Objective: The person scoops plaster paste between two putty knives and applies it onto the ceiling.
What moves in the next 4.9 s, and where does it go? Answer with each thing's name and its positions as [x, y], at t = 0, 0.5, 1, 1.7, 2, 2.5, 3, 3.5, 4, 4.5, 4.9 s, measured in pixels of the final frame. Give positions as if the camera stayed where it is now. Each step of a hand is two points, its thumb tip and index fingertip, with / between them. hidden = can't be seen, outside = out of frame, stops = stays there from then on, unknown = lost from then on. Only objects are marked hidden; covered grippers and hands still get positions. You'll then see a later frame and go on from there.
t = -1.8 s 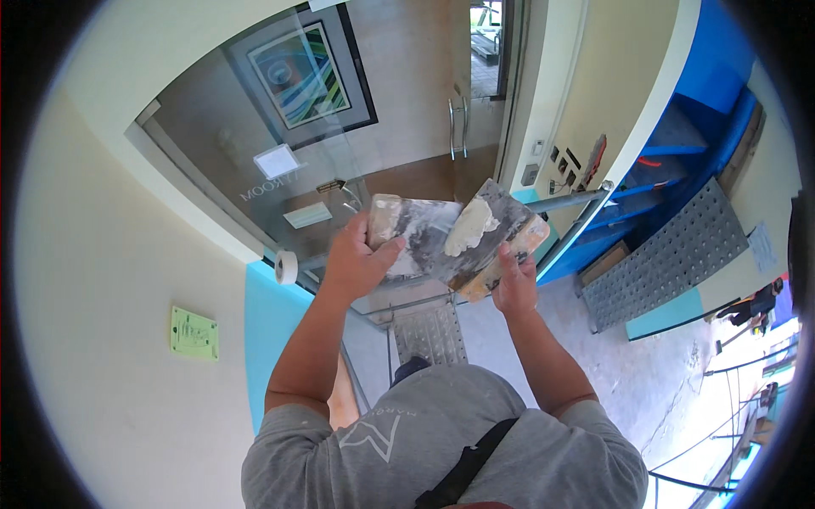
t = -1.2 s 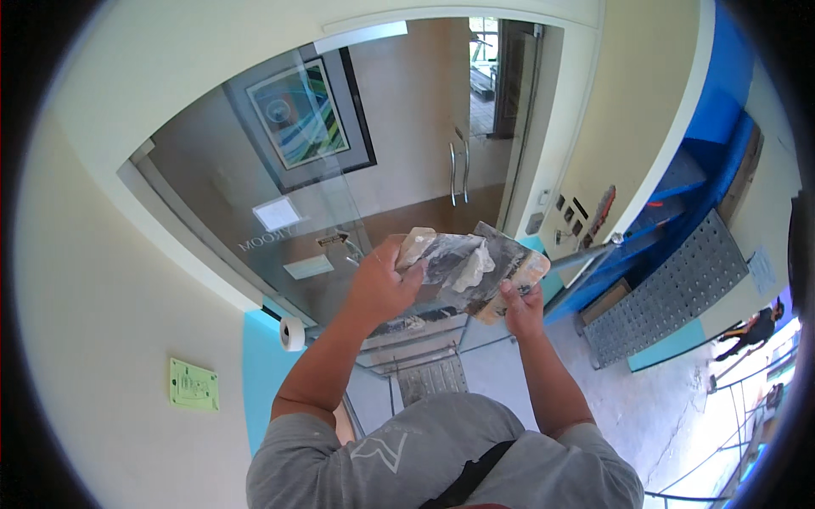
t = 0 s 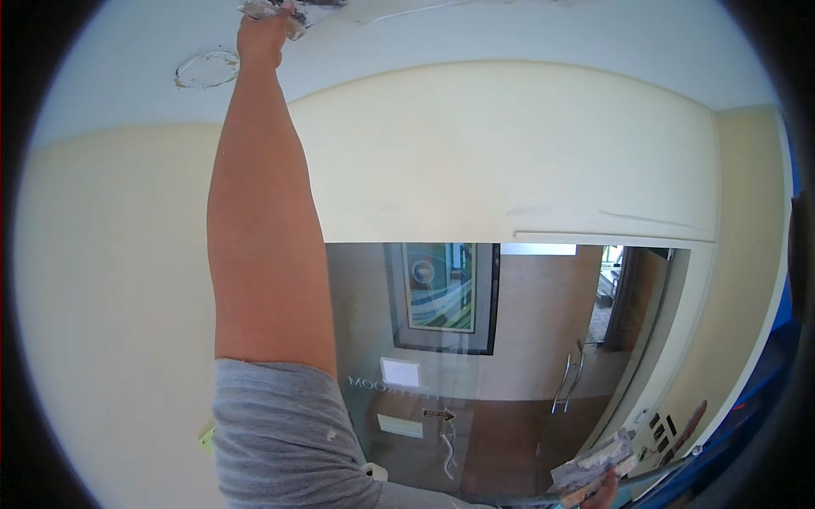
putty knife with plaster-coated pale handle: [293, 10] [241, 23] outside [293, 22] [308, 6] [293, 5] outside [405, 245] outside [539, 487] [579, 505]
putty knife with orange wooden handle: [593, 467] [598, 464] [577, 457] [598, 465] [607, 472] [595, 458] [594, 475] [574, 495] outside outside [620, 508]
left hand: [290, 2]/[267, 6] [242, 29]/[214, 45] outside [283, 27]/[261, 30] [297, 5]/[270, 15] [275, 12]/[252, 10] unknown
right hand: [611, 468]/[601, 463] [616, 465]/[604, 461] [601, 455]/[590, 450] [617, 466]/[608, 461] [623, 474]/[613, 471] [613, 462]/[603, 457] [616, 480]/[611, 473] [597, 496]/[589, 486] outside outside/[629, 501] outside/[626, 501]

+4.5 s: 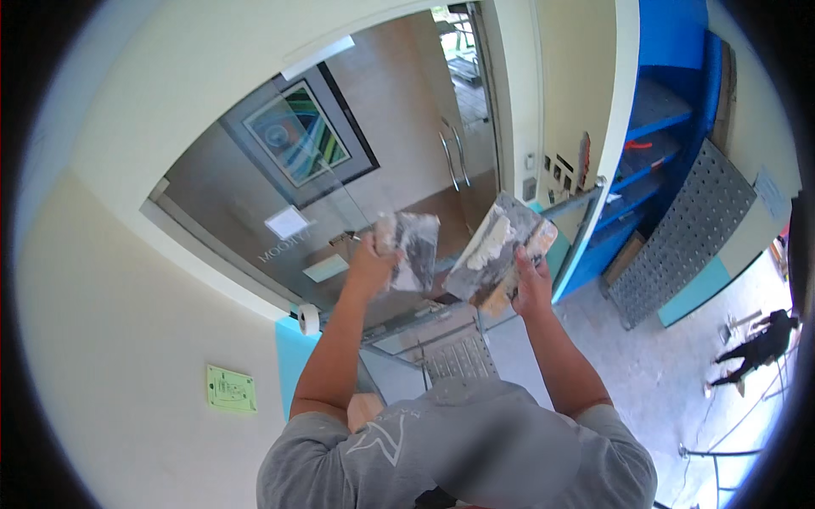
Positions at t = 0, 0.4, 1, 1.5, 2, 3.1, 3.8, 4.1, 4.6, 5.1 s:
putty knife with plaster-coated pale handle: [407, 249] [433, 248] [323, 176] hidden hidden hidden [419, 277] [398, 269] [417, 252] [56, 133]
putty knife with orange wooden handle: [500, 253] [501, 246] [469, 248] [475, 243] [487, 242] [470, 271] [460, 289] [490, 270] [492, 239] [465, 243]
left hand: [400, 253]/[382, 241] [422, 256]/[407, 236] [320, 192]/[293, 191] unknown
right hand: [519, 251]/[519, 239] [504, 253]/[508, 237] [483, 250]/[489, 235] [501, 238]/[495, 225] [503, 262]/[503, 243] [491, 266]/[488, 253] [473, 274]/[465, 269] [510, 268]/[508, 248] [491, 258]/[500, 237] [486, 240]/[490, 222]

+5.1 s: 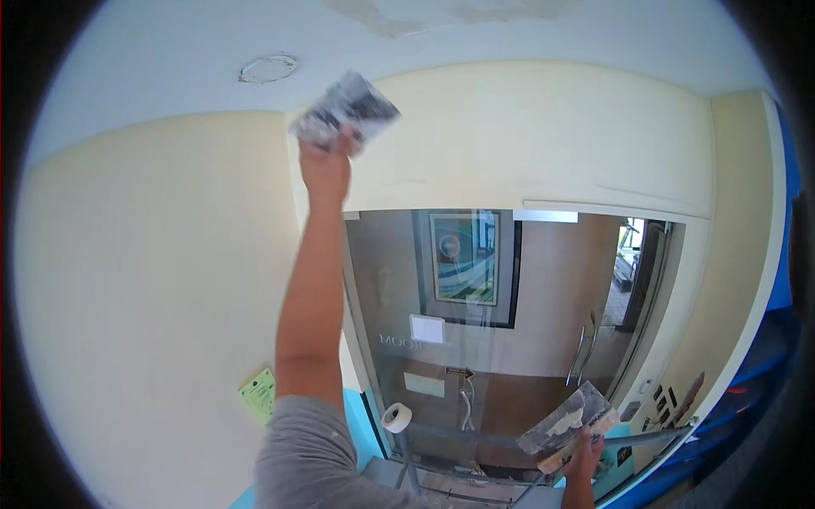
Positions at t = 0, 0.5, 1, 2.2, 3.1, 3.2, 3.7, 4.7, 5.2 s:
putty knife with plaster-coated pale handle: [346, 115] [289, 22] [238, 11] [142, 9] outside hidden [632, 488] outside outside
putty knife with orange wooden handle: [568, 426] [572, 415] [565, 412] [571, 438] [648, 496] [647, 508] outside outside outside
left hand: [352, 128]/[327, 121] [293, 19]/[270, 21] [234, 14]/[201, 30] [156, 4]/[129, 24] outside outside [647, 470]/[654, 458] outside outside/[547, 499]
right hand: [586, 430]/[595, 418] [586, 423]/[596, 419] [581, 420]/[580, 420] [591, 445]/[595, 443] outside outside outside outside unknown

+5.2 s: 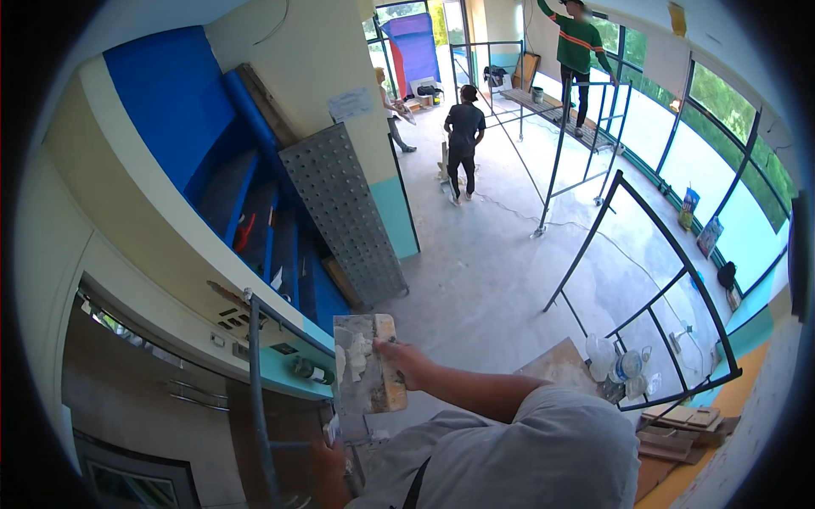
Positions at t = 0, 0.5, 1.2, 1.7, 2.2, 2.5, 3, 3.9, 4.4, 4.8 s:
putty knife with plaster-coated pale handle: [344, 429] [340, 486] [299, 458] [299, 436] outside hidden hidden hidden hidden hidden
putty knife with orange wooden handle: [369, 364] [378, 373] [344, 380] [327, 381] [317, 404] [305, 409] [263, 435] [256, 450] [267, 448] [268, 458]
left hand: [336, 449]/[321, 441] [345, 498]/[334, 500] [303, 467]/[289, 459] [307, 448]/[284, 443] outside unknown
right hand: [372, 342]/[367, 348] [385, 356]/[380, 356] [355, 368]/[350, 362] [337, 386]/[326, 374] [319, 389]/[309, 385] [303, 390]/[293, 398] [269, 421]/[265, 419] [260, 433]/[256, 433] [273, 439]/[264, 435] [265, 435]/[257, 441]

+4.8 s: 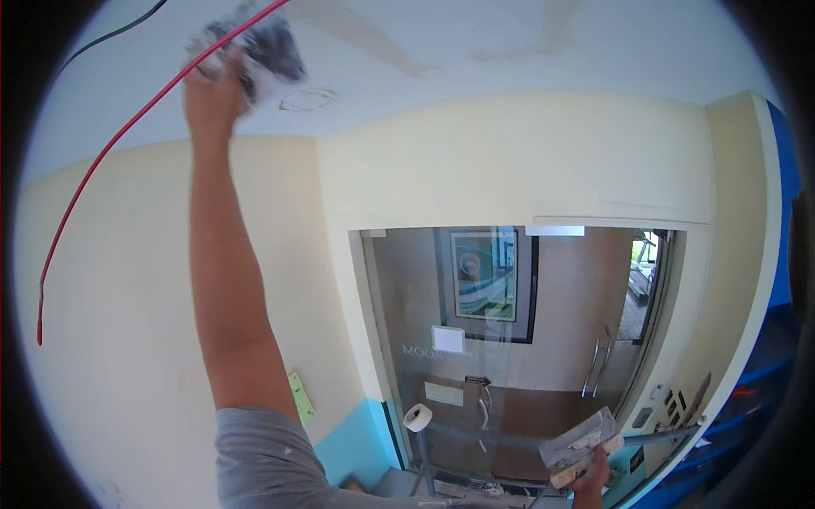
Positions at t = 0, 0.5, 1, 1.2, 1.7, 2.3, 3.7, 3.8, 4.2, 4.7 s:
putty knife with plaster-coated pale handle: [250, 53] [522, 439] [541, 472] [571, 445] [610, 476] [653, 488] [674, 207] [648, 145] [594, 2] hidden
putty knife with orange wooden handle: [581, 447] [546, 461] [591, 491] [624, 485] outside outside hidden hidden hidden hidden
left hand: [246, 51]/[211, 62] [526, 426]/[519, 415] [545, 460]/[538, 444] [565, 451]/[563, 441] [598, 490]/[604, 478] [640, 482]/[649, 482] [675, 233]/[671, 218] [657, 161]/[653, 149] [615, 5]/outside unknown
right hand: [603, 449]/[596, 439] [569, 456]/[558, 452] [613, 486]/[604, 482] [647, 485]/[640, 480] outside outside unknown

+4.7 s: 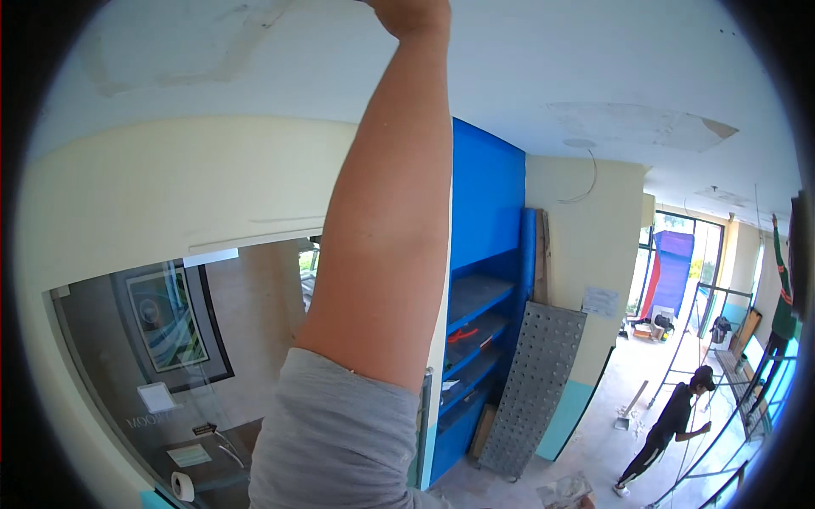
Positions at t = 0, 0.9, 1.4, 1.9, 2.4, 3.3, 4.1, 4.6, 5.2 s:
putty knife with plaster-coated pale handle: hidden hidden hidden outside outside [452, 459] [447, 449] [291, 90] hidden
putty knife with orange wooden handle: [565, 492] [581, 496] [586, 496] [578, 500] [576, 497] [493, 469] [511, 477] [557, 489] [578, 486]
left hand: outside outside outside outside outside [437, 485]/[454, 465] [436, 458]/[447, 455] [298, 95]/[273, 84] outside
right hand: [586, 498]/[576, 493] [602, 499]/[591, 494] [603, 504]/[596, 495] [599, 505]/[592, 499] [586, 507]/[586, 497] [515, 456]/[504, 457] [537, 464]/[528, 466] [579, 484]/[568, 476] [600, 489]/[590, 482]

